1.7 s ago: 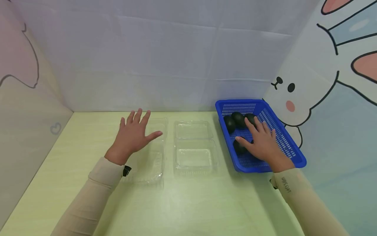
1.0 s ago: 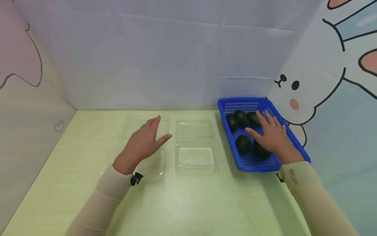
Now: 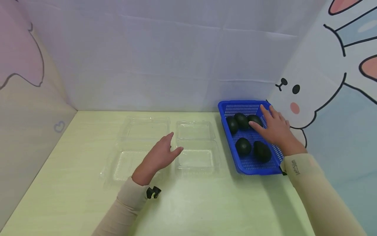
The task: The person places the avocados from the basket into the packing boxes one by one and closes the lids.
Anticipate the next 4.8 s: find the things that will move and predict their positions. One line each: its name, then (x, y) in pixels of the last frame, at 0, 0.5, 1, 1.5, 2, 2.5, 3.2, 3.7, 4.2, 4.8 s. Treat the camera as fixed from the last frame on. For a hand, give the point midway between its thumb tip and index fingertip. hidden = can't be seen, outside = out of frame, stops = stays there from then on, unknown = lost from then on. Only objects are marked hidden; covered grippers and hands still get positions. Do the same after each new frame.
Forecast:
left hand: (176, 141) (178, 146) (177, 146) stops

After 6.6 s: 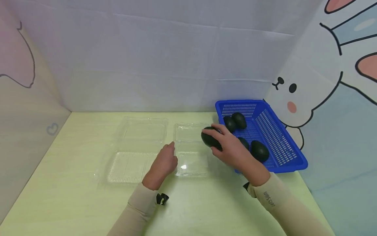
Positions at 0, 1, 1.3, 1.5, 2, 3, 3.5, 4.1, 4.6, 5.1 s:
dark green avocado: (211, 137) (199, 153) stops
right hand: (206, 139) (195, 156) (194, 159) (193, 159) (194, 157) (231, 111) (237, 106) (236, 111) (235, 117) (234, 120)

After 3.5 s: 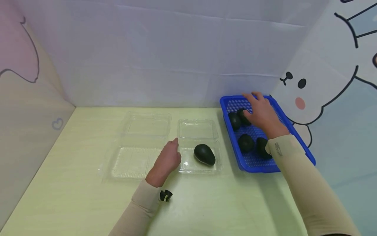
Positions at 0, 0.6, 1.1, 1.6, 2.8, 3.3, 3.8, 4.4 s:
dark green avocado: (243, 117) (243, 117) (241, 116) (240, 117) (248, 123) (247, 119) (238, 121) (218, 130)
right hand: (242, 102) (241, 107) (240, 114) (239, 117) (245, 125) (244, 118) (236, 119) (212, 130)

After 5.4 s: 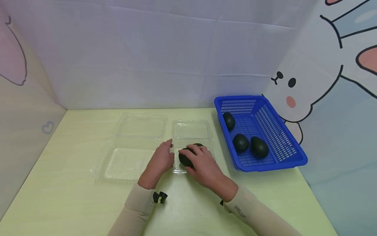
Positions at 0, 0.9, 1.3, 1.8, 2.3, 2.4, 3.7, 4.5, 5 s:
dark green avocado: (187, 157) (186, 159) (184, 161) (183, 165) stops
small clear plastic clamshell box: (192, 146) (192, 146) (192, 146) (192, 146) (192, 146) (192, 146) (189, 144) (190, 148) (189, 154)
left hand: (170, 146) (170, 146) (170, 146) (167, 146) (166, 145) (167, 144) (171, 133) (169, 133) (166, 137)
right hand: (182, 160) (179, 161) (180, 162) (192, 147) (203, 135) (203, 135) (205, 132) (209, 133) (209, 144)

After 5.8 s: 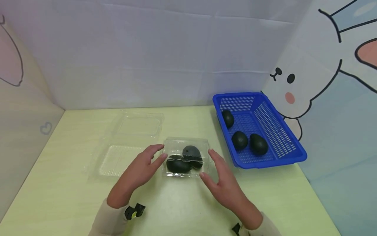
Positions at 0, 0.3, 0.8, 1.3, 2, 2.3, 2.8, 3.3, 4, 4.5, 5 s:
left hand: (164, 151) (165, 156) (165, 160) (168, 161) (164, 160) (164, 161) (165, 164) stops
right hand: (204, 161) (203, 165) (202, 170) (204, 172) (205, 172) (205, 172) (211, 169) (212, 167) (213, 166) (213, 169) (213, 170)

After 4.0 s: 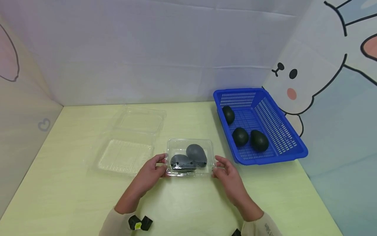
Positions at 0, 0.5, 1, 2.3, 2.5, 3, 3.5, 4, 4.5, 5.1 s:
dark green avocado: (197, 155) (197, 155) (197, 155) (197, 155) (197, 155) (197, 155) (197, 155) (198, 147) (198, 140) (197, 134)
dark green avocado: (182, 163) (182, 163) (182, 163) (182, 163) (182, 163) (182, 163) (182, 162) (184, 154) (184, 146) (184, 140)
small clear plastic clamshell box: (190, 157) (191, 158) (190, 158) (191, 157) (191, 157) (191, 157) (191, 157) (192, 149) (192, 142) (191, 135)
left hand: (166, 161) (166, 161) (166, 162) (167, 162) (167, 163) (167, 163) (167, 161) (167, 153) (168, 147) (170, 141)
right hand: (213, 163) (213, 166) (213, 167) (212, 168) (212, 168) (212, 168) (213, 166) (215, 159) (214, 153) (213, 146)

